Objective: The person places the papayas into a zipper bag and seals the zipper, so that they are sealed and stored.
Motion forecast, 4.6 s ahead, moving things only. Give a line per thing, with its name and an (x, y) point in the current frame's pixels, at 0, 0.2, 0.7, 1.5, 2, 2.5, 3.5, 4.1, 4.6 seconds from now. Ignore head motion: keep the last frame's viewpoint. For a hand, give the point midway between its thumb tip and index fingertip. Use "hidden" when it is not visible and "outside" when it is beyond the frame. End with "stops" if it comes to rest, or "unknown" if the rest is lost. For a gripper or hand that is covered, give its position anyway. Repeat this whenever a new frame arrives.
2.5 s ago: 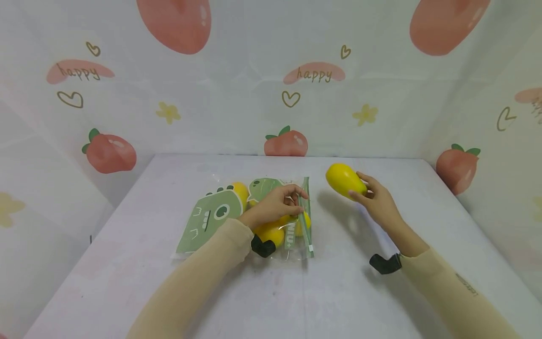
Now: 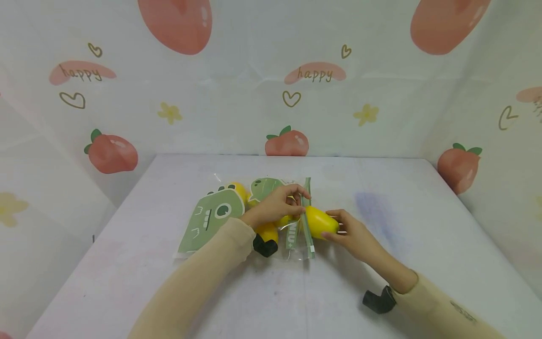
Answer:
yellow papaya: (319, 222) (317, 221) (310, 225) (299, 228) (291, 230) (287, 231) stops
right hand: (322, 224) (321, 223) (313, 224) (314, 225) (310, 226) (309, 231) (314, 226) (321, 219) (321, 232)

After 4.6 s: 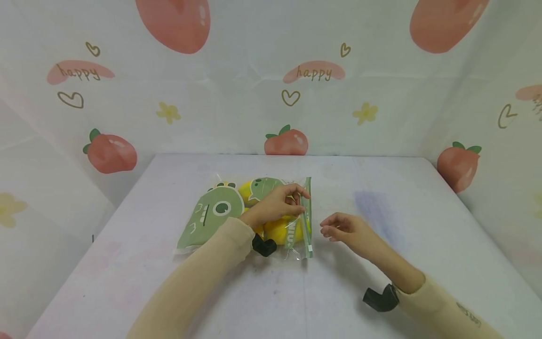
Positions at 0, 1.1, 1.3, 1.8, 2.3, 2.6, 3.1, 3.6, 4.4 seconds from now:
left hand: (305, 205) (298, 200) (295, 205) (300, 266) (303, 270) (302, 263) (303, 260) (303, 260) (303, 265)
right hand: (320, 231) (307, 256) (307, 256) (308, 256) (309, 256) (308, 256) (308, 256) (307, 255) (310, 213)

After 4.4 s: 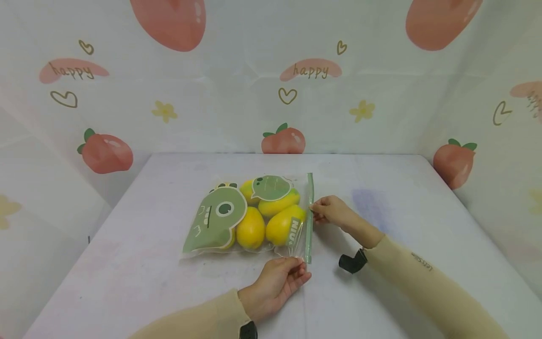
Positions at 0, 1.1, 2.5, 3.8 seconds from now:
yellow papaya: (285, 226) (287, 228) (286, 228) (318, 229)
clear zipper bag with green dinosaur print: (252, 217) (254, 218) (253, 218) (284, 220)
left hand: (301, 263) (308, 270) (183, 185) (183, 196)
right hand: (308, 211) (310, 178) (312, 200) (340, 206)

